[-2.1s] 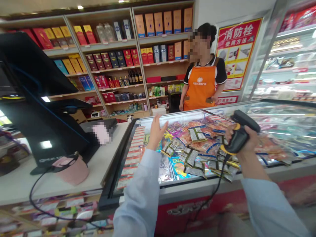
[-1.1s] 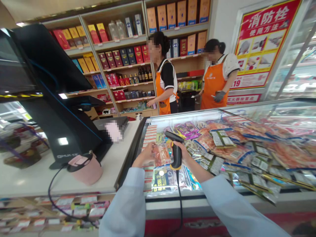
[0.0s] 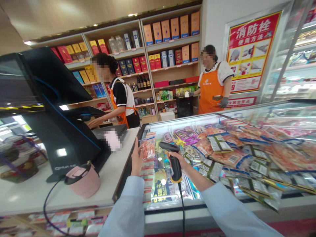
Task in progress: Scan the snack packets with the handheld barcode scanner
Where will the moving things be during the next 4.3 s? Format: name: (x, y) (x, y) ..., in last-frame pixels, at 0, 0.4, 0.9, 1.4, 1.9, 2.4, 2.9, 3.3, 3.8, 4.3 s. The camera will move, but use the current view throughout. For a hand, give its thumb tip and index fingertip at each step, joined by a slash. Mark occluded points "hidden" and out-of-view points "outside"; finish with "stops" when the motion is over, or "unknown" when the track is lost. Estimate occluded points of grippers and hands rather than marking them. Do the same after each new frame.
black and yellow barcode scanner: (174, 162) (175, 161) (210, 154) (290, 150) (284, 167) (285, 169) (289, 171) (301, 171) (300, 180) (233, 167)
orange snack packet with blue trim: (148, 148) (148, 152) (157, 147) (226, 139) stops
small green and silver snack packet: hidden hidden hidden (193, 160) (193, 160) (191, 159) (197, 156) (199, 157) (199, 162) (182, 145)
left hand: (143, 148)/(136, 139) (144, 149)/(137, 143) (162, 150)/(155, 141) (213, 133)/(201, 123) (186, 152)/(181, 143) (180, 151)/(177, 147) (190, 158)/(190, 147) (194, 154)/(193, 151) (193, 163)/(191, 148) (180, 146)/(172, 135)
right hand: (169, 152)/(168, 156) (170, 151)/(169, 155) (206, 142)/(203, 146) (293, 139)/(282, 143) (287, 157)/(276, 159) (289, 160)/(275, 161) (299, 164)/(284, 163) (314, 167)/(293, 163) (309, 168)/(291, 166) (229, 158)/(225, 157)

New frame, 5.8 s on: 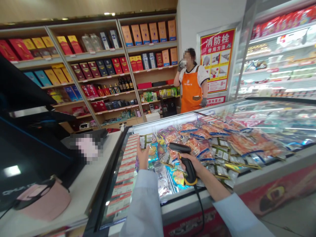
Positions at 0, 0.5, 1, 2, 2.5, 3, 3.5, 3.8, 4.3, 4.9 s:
black and yellow barcode scanner: (187, 165) (178, 159) (124, 165) (139, 158) (178, 147) (190, 145) (189, 145) (189, 146) (185, 151) (185, 152)
small green and silver snack packet: (147, 140) (123, 147) (93, 166) (97, 165) stops
orange snack packet with blue trim: (195, 149) (195, 149) (195, 149) (195, 149) (168, 147) (174, 149) (173, 151) (169, 149) (152, 139) (151, 140)
left hand: (148, 145)/(138, 137) (126, 146)/(116, 142) (92, 169)/(82, 166) (94, 168)/(93, 163) (167, 152)/(164, 148) (174, 158)/(167, 150) (171, 157)/(166, 158) (167, 153)/(163, 153) (148, 146)/(146, 142) (147, 146)/(146, 142)
right hand: (180, 154)/(181, 158) (172, 149)/(171, 153) (123, 156)/(123, 160) (137, 150)/(136, 155) (176, 140)/(174, 142) (189, 139)/(187, 140) (188, 138)/(187, 140) (189, 139)/(187, 140) (181, 142)/(178, 145) (181, 142)/(179, 146)

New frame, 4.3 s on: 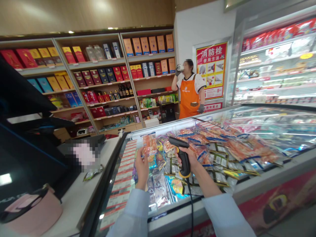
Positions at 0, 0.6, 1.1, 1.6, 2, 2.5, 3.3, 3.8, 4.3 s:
black and yellow barcode scanner: (183, 157) (183, 158) (183, 155) (176, 153) (140, 166) (135, 172) (173, 150) (178, 150) (176, 157)
orange snack packet with blue trim: (150, 145) (149, 146) (149, 144) (124, 144) (82, 173) (73, 189) (77, 188) stops
small green and silver snack packet: hidden hidden hidden hidden hidden hidden hidden (162, 157) (142, 151)
left hand: (146, 153)/(144, 148) (145, 153)/(144, 148) (145, 153)/(144, 149) (121, 154)/(117, 151) (88, 174)/(77, 173) (85, 183)/(77, 181) (168, 166)/(165, 153) (163, 161)/(158, 150) (146, 152)/(135, 147)
right hand: (179, 148)/(176, 151) (179, 148)/(177, 152) (179, 147)/(178, 150) (172, 145)/(171, 148) (138, 156)/(136, 160) (132, 162)/(130, 168) (171, 142)/(168, 144) (176, 141)/(173, 146) (169, 149)/(168, 154)

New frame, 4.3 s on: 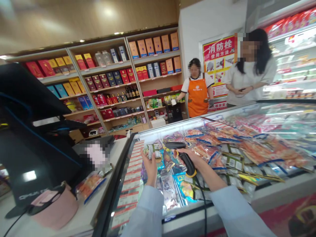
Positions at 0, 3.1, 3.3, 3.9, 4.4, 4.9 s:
black and yellow barcode scanner: (184, 159) (185, 156) (181, 153) (136, 180) (137, 179) (155, 160)
small green and silver snack packet: (150, 151) (149, 149) (131, 150) (94, 178) (96, 177) hidden
left hand: (153, 152)/(142, 147) (152, 152)/(146, 146) (133, 154)/(124, 147) (93, 177)/(88, 174) (93, 179)/(90, 174) (103, 166)/(97, 161)
right hand: (177, 150)/(176, 155) (179, 148)/(179, 153) (174, 145)/(173, 149) (131, 168)/(130, 175) (133, 168)/(132, 177) (152, 150)/(149, 154)

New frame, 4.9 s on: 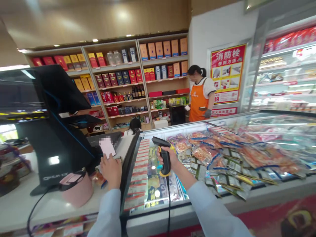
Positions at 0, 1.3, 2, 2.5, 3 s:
black and yellow barcode scanner: (164, 156) (211, 154) (208, 155) (205, 150) (184, 152)
orange snack packet with blue trim: (181, 145) (184, 145) (176, 149) (163, 145) (156, 143)
left hand: (116, 158)/(111, 153) (182, 150)/(176, 143) (179, 154)/(173, 149) (165, 149)/(159, 145) (158, 147)/(149, 143)
right hand: (162, 147)/(159, 151) (207, 146)/(204, 152) (203, 146)/(202, 151) (201, 141)/(200, 147) (179, 144)/(178, 148)

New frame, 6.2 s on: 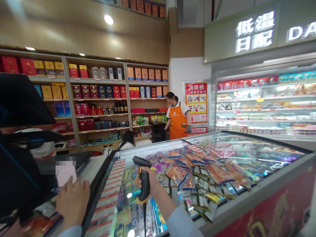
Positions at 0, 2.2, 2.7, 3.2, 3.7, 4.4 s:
black and yellow barcode scanner: (144, 180) (190, 173) (158, 167) (149, 181) stops
orange snack packet with blue trim: hidden (149, 165) (117, 160) (117, 167) stops
left hand: (90, 178)/(85, 174) (147, 165)/(146, 167) (117, 165)/(111, 166) (122, 170)/(113, 173) stops
right hand: (142, 167)/(139, 172) (185, 162)/(185, 169) (154, 156)/(151, 161) (146, 169)/(143, 175) stops

